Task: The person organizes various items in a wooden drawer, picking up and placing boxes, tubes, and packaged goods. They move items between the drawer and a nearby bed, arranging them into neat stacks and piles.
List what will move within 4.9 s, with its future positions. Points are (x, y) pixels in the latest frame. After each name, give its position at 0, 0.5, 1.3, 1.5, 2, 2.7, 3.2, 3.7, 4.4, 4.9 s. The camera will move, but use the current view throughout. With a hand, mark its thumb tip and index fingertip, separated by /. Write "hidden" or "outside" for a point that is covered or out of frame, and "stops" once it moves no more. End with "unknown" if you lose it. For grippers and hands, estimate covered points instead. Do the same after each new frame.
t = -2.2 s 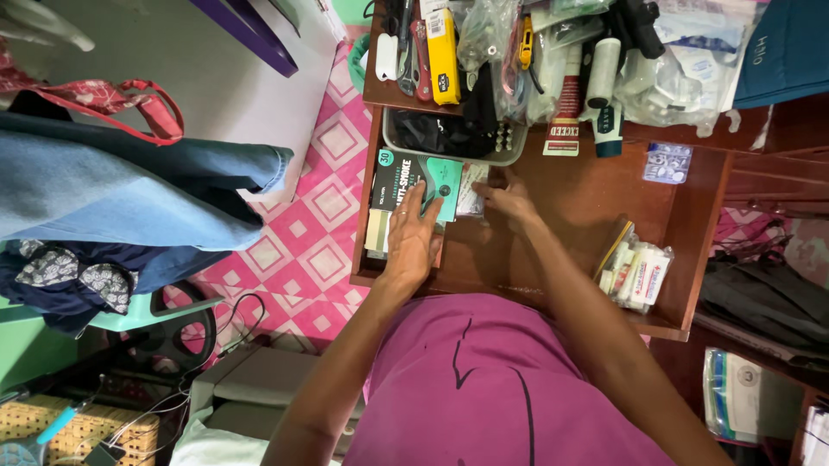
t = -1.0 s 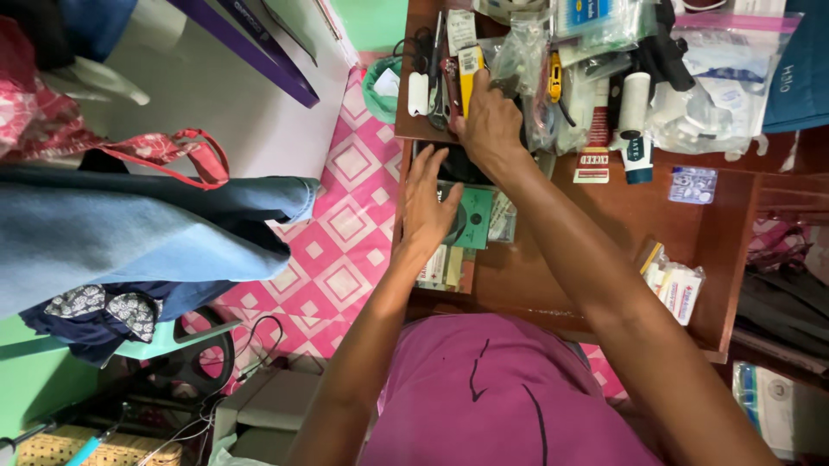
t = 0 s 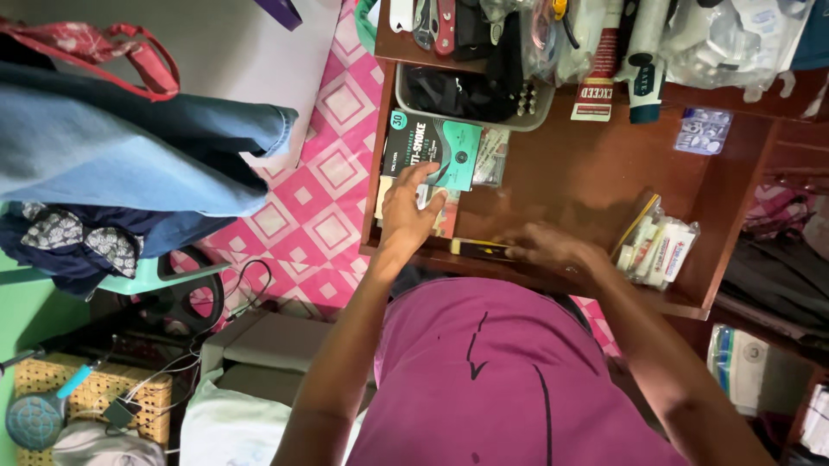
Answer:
long yellow and black box: (482, 249) (444, 243) (411, 238) stops
crumpled clear bag of small items: (500, 9) (500, 9) (500, 9) (500, 9) outside outside (604, 117) (684, 152) (682, 127) (710, 130)
left hand: (441, 195)/(434, 165) (420, 211)/(410, 183) (457, 162)/(452, 127) (492, 72)/(471, 19) (496, 14)/outside outside (600, 150)/(591, 118) (660, 183)/(653, 159) (615, 203)/(616, 186) (568, 116)/(576, 103)
right hand: (508, 257)/(496, 242) (473, 243)/(481, 241) (529, 107)/(525, 96) (539, 20)/(550, 1) outside outside (589, 160)/(592, 144) (671, 180)/(677, 165) (695, 127)/(705, 111) (694, 165)/(708, 145)

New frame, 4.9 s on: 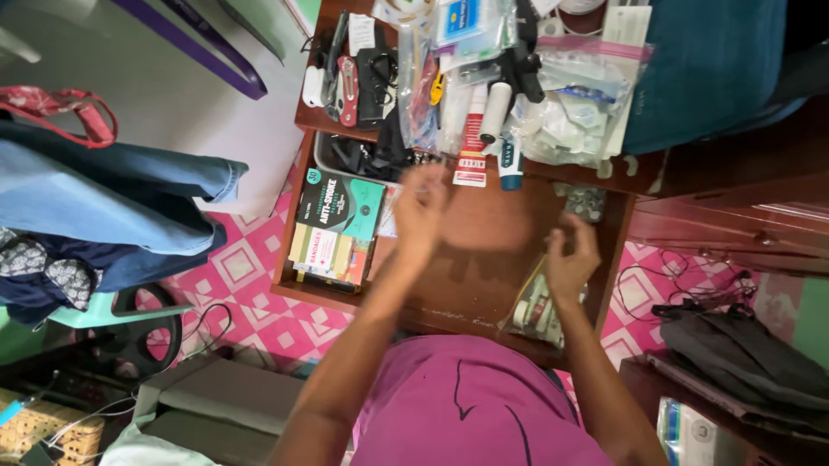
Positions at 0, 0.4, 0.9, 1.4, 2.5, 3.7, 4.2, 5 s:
clear bag of blue and red toothbrushes: (418, 93) (415, 78) (388, 76) (443, 179) (499, 288) (480, 273) stops
cotton swab pack with blue label: (469, 23) (469, 23) (469, 23) hidden hidden (471, 21) (477, 22) (436, 245)
left hand: (436, 181)/(440, 171) (429, 126)/(409, 118) (364, 90)/(358, 99) (447, 216)/(432, 178) (507, 292)/(491, 264) (444, 62)/(426, 40) (463, 31)/(452, 33) (437, 261)/(425, 235)
right hand: (559, 230)/(566, 213) (449, 164)/(441, 145) (426, 142)/(428, 118) (467, 213)/(463, 202) (508, 319)/(516, 294) (494, 18)/outside (493, 21)/outside (450, 256)/(452, 231)

